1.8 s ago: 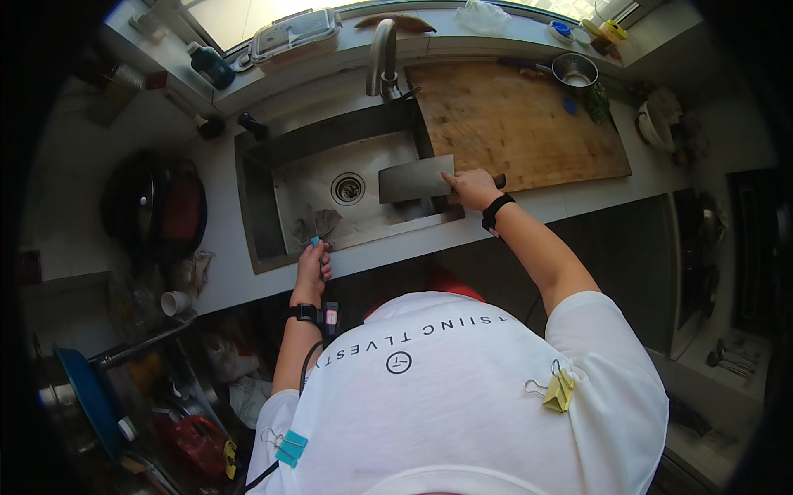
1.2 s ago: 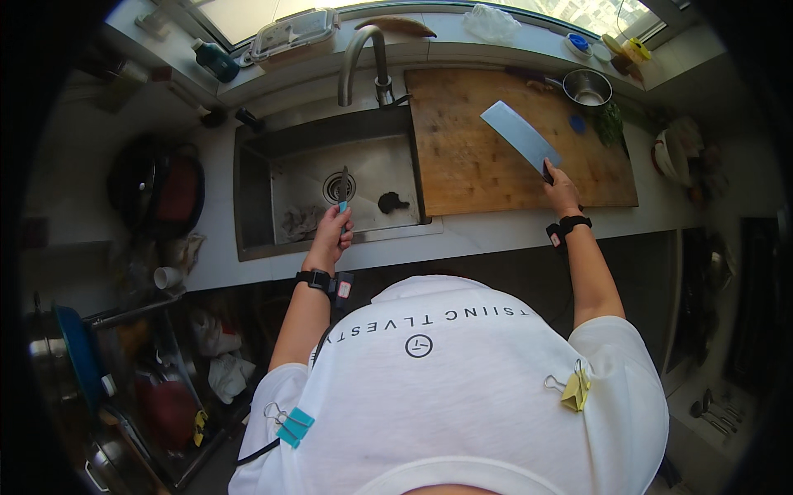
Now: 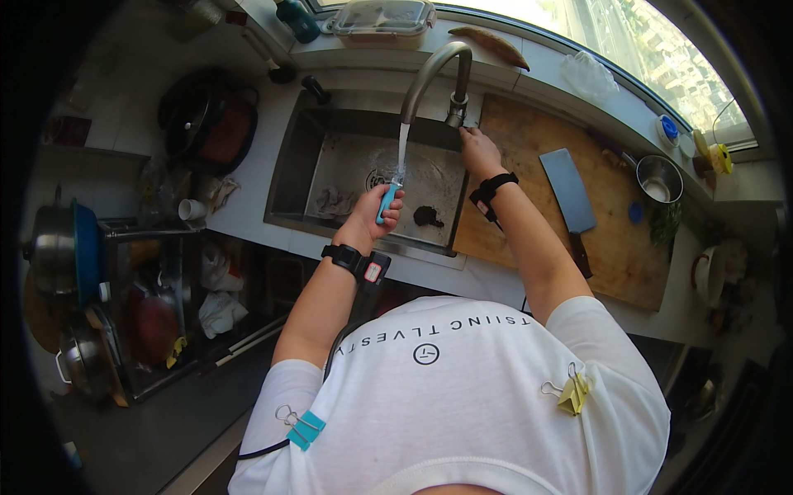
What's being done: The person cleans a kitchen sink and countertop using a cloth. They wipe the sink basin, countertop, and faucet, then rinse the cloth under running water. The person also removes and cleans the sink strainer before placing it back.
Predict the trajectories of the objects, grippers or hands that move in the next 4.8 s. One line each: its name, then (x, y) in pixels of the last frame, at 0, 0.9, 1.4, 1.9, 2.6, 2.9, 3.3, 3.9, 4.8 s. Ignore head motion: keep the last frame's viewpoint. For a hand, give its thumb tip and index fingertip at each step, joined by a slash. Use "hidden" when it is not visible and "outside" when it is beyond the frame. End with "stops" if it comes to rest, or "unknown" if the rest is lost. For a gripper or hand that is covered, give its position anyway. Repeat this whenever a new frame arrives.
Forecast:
small teal-handled knife: (393, 189) (386, 195) (383, 186) (425, 192) (617, 126) (631, 111) stops
left hand: (390, 188)/(399, 194) (383, 209)/(372, 208) (376, 211)/(366, 208) (418, 200)/(424, 200) (354, 225)/(363, 225) (329, 260)/(334, 258) (328, 265)/(334, 262) (327, 247)/(331, 242) (283, 208)/(276, 192)
right hand: (469, 144)/(463, 132) (479, 124)/(474, 119) (484, 161)/(481, 151) (427, 221)/(424, 226) (608, 130)/(600, 130) (616, 108)/(614, 109) (608, 117)/(608, 109) (530, 170)/(523, 166) (347, 216)/(339, 201)

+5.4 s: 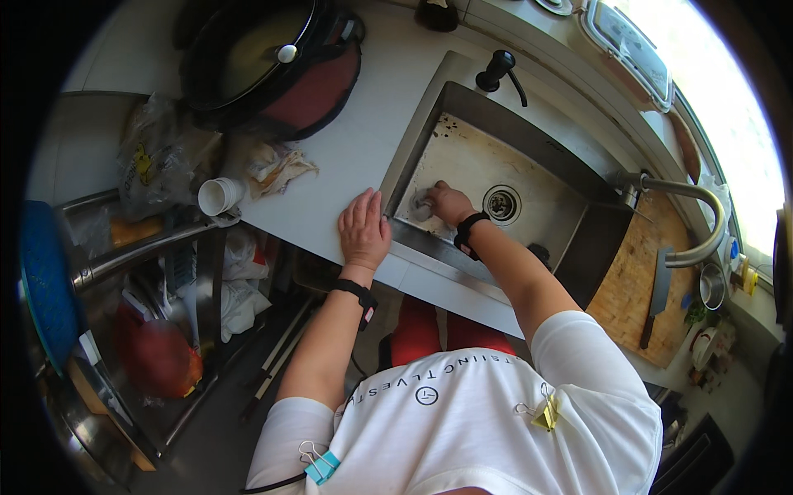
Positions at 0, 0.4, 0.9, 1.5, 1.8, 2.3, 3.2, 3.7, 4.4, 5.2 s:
gray cleaning cloth: (424, 204) (461, 125) (457, 135) (429, 208) (409, 202) (419, 221) (527, 168) (491, 159) (564, 231) (559, 246)
dark steel wool scrubber: (539, 254) (539, 254) (539, 254) (539, 254) (539, 254) (539, 254) (539, 254) (539, 254) (539, 254) (517, 230)
right hand: (435, 204)/(432, 196) (463, 130)/(471, 121) (463, 142)/(465, 136) (444, 204)/(430, 196) (421, 203)/(408, 201) (432, 225)/(423, 225) (522, 175)/(531, 169) (496, 175)/(488, 162) (557, 253)/(562, 254) (517, 236)/(519, 225)

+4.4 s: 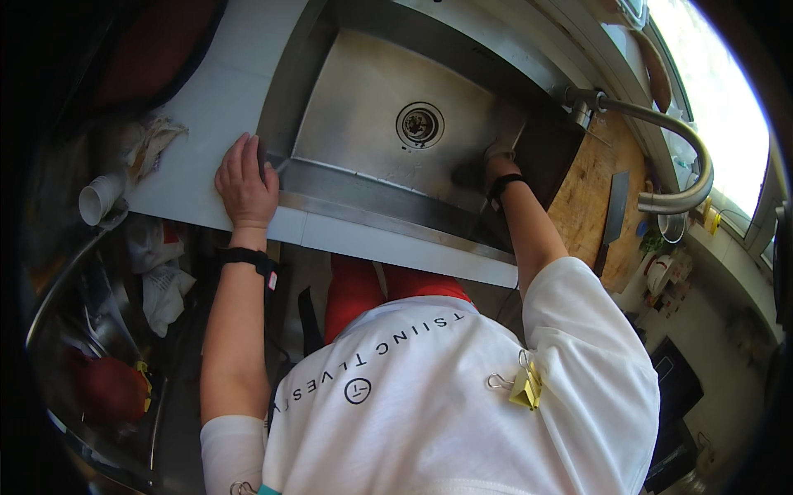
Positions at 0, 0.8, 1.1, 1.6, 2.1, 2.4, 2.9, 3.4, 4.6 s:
gray cleaning cloth: (499, 150) (493, 173) (493, 173) (493, 173) (493, 173) (487, 162) (454, 126) (437, 169) (416, 131)
dark steel wool scrubber: (467, 174) (440, 153) (465, 106) hidden hidden hidden hidden hidden hidden
right hand: (493, 174)/(498, 174) (441, 159)/(443, 146) (464, 110)/(476, 93) unknown

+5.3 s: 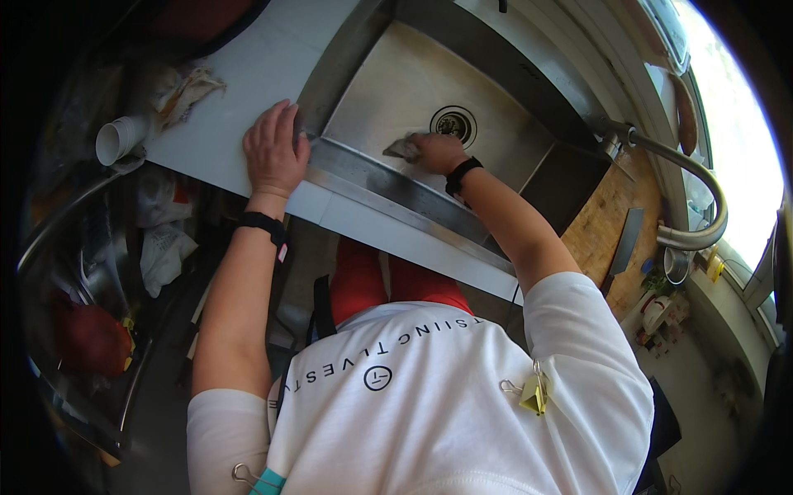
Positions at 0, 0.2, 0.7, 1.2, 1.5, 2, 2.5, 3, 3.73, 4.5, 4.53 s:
gray cleaning cloth: (404, 148) (436, 131) (398, 133) (426, 129) (406, 164) (512, 190) (478, 174) (521, 170) stops
round metal sink strainer: (452, 126) (452, 126) (452, 126) (452, 126) (452, 126) (452, 126) (452, 126) (452, 127) (451, 129) (195, 289) (194, 285)
right hand: (419, 155)/(416, 143) (439, 149)/(442, 136) (406, 149)/(410, 140) (428, 142)/(440, 138) (418, 168)/(427, 158) (507, 194)/(514, 189) (484, 179)/(485, 178) (450, 152)/(448, 140) (462, 141)/(459, 137) (222, 266)/(218, 264) (216, 266)/(212, 263)

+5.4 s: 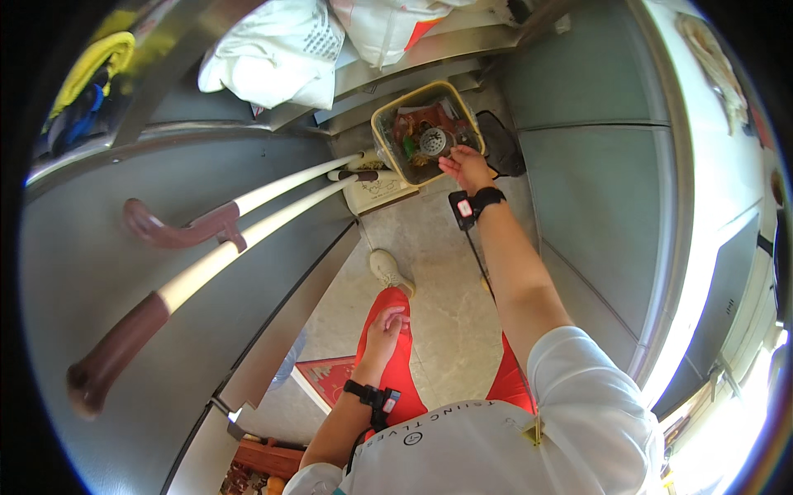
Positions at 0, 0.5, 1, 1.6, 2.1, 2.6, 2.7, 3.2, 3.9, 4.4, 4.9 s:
round metal sink strainer: (435, 141) (618, 238) (736, 370) (721, 380) (730, 382) (731, 378) (733, 378) (737, 378) stops
left hand: (400, 317)/(403, 309) (494, 292)/(492, 245) (737, 382)/(750, 361) (731, 375)/(733, 370) (737, 378)/(741, 378) (758, 356)/(761, 351) (755, 362)/(758, 357) (746, 374)/(751, 371) (757, 351)/(759, 348) (743, 371)/(746, 366) (756, 356)/(758, 351)
right hand: (455, 149)/(452, 148) (645, 254)/(639, 248) (731, 376)/(730, 370) (714, 385)/(714, 381) (723, 385)/(723, 380) (728, 387)/(728, 382) stops

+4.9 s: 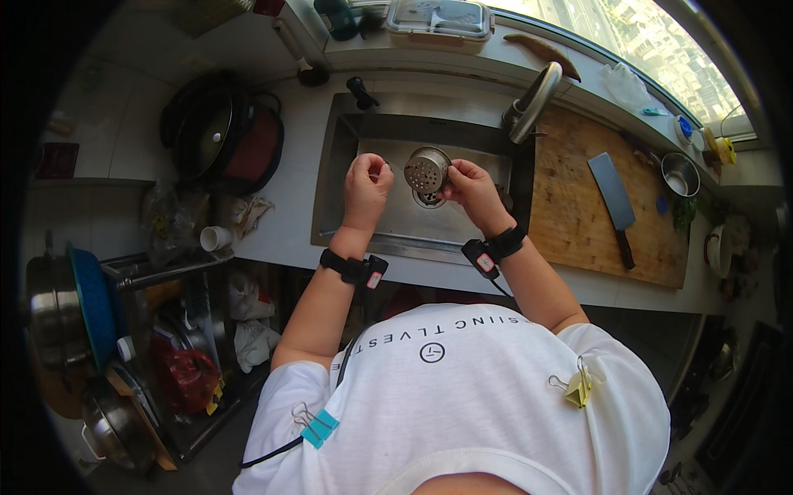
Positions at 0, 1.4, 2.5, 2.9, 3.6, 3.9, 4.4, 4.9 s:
round metal sink strainer: (426, 171) (403, 185) (399, 198) (401, 200) (400, 198) (406, 194) (449, 192) (469, 180)
left hand: (390, 165)/(384, 165) (280, 313)/(283, 306) (285, 328)/(281, 325) (287, 326)/(283, 323) (278, 302)/(276, 298) (321, 233)/(327, 224) (434, 177)/(445, 180) (466, 173)/(470, 174)
right hand: (450, 167)/(442, 169) (419, 174)/(415, 179) (413, 186)/(411, 191) (417, 188)/(414, 193) (417, 190)/(414, 193) (426, 190)/(421, 192) (494, 162)/(492, 155) (531, 153)/(535, 146)

